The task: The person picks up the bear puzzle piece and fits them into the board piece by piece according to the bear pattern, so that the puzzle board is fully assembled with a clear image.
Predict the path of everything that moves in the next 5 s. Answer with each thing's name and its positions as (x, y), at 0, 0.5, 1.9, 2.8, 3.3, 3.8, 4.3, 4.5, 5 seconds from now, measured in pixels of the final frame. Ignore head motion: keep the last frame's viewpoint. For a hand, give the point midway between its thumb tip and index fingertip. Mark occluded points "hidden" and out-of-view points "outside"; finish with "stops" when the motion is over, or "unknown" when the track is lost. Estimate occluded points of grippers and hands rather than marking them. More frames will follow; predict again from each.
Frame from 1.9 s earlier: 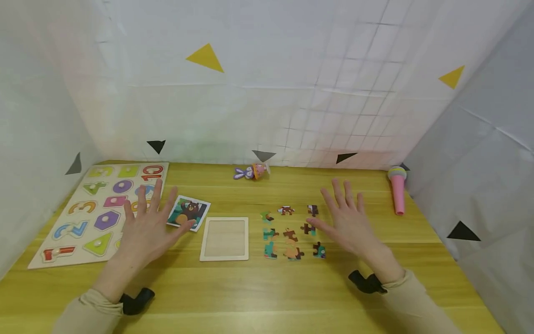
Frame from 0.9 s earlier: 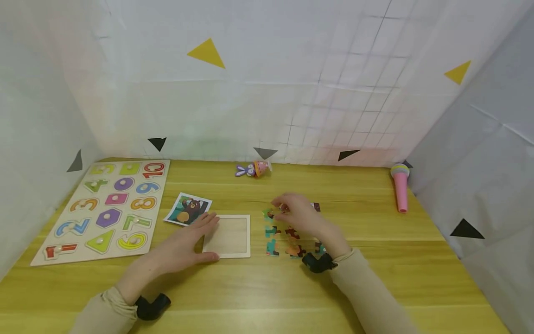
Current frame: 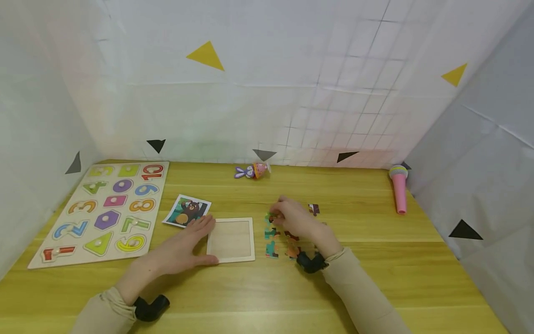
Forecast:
green corner puzzle piece: (269, 217) (269, 217) (267, 221) (251, 224) (239, 227) (231, 227) (223, 230) stops
right hand: (276, 219) (277, 219) (274, 219) (258, 219) (246, 223) (236, 224) (231, 228) stops

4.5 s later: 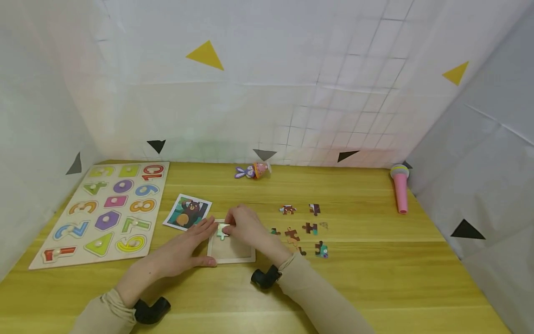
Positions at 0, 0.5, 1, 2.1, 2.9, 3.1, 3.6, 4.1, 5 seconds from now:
right hand: (230, 228) (231, 230) (229, 229) (231, 229) (238, 227) (246, 221) (281, 207) (299, 203) (295, 209)

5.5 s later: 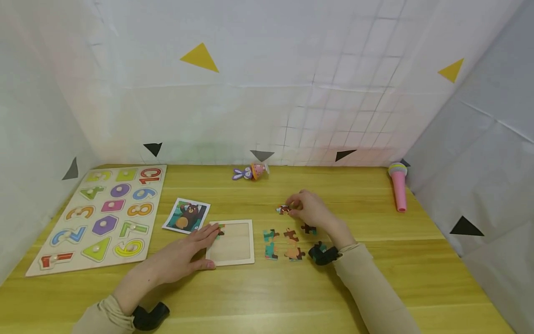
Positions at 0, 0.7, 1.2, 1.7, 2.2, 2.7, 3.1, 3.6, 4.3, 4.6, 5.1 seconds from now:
brown bear-face puzzle piece: (284, 210) (284, 210) (283, 210) (282, 211) (278, 211) (246, 225) (237, 227) (235, 229) stops
right hand: (293, 210) (293, 211) (292, 212) (290, 211) (285, 206) (255, 219) (245, 226) (242, 225) (238, 232) stops

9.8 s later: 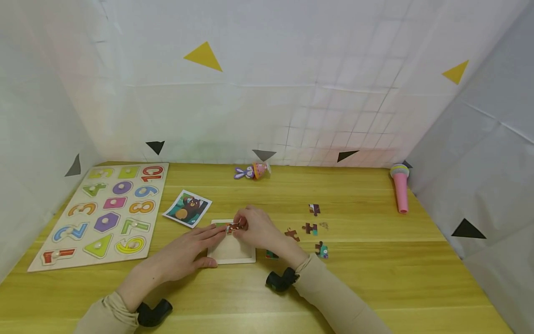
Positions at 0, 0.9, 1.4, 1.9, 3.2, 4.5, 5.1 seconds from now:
right hand: (239, 229) (239, 229) (241, 229) (244, 228) (246, 227) (282, 210) (315, 200)

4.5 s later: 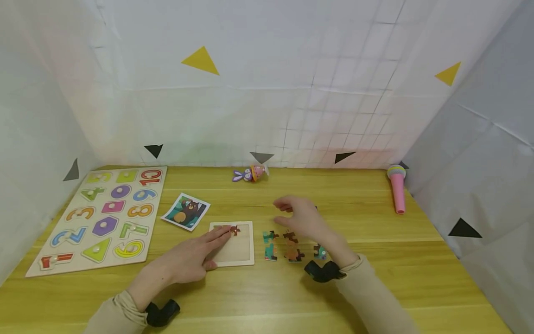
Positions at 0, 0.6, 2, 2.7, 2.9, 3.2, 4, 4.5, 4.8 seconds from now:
right hand: (280, 212) (312, 201) (328, 209) (320, 208) stops

